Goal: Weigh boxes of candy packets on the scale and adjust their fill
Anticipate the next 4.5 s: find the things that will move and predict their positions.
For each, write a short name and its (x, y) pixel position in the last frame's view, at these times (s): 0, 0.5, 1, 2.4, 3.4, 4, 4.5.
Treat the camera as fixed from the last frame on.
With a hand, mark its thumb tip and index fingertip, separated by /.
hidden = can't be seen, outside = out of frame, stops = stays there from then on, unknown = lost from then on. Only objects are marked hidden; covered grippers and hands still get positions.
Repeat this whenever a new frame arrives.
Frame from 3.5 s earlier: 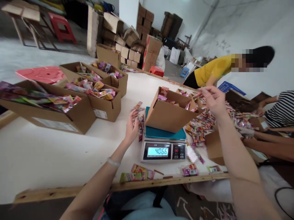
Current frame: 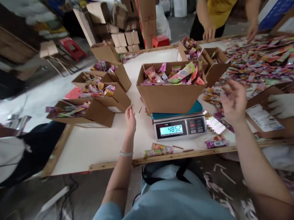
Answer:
handful of candy packets: hidden (173, 75) (167, 74) (287, 26) hidden hidden hidden
few pink candy packets: hidden hidden hidden hidden (152, 75) (184, 21) (282, 15)
left hand: (131, 107)/(132, 105) (135, 112)/(135, 110) (133, 112)/(133, 110) stops
right hand: (216, 99)/(228, 82) (215, 81)/(219, 73) (165, 85)/(162, 81) (288, 15)/(287, 13) (151, 85)/(146, 79) (179, 8)/outside outside

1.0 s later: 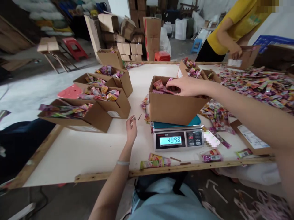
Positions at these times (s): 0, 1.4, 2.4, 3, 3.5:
handful of candy packets: (174, 87) (269, 65) hidden hidden hidden
few pink candy packets: hidden hidden (161, 87) (196, 51) (266, 57)
right hand: (171, 98)/(169, 93) (270, 58)/(270, 57) (159, 96)/(154, 90) (194, 41)/(211, 33) (277, 51)/outside

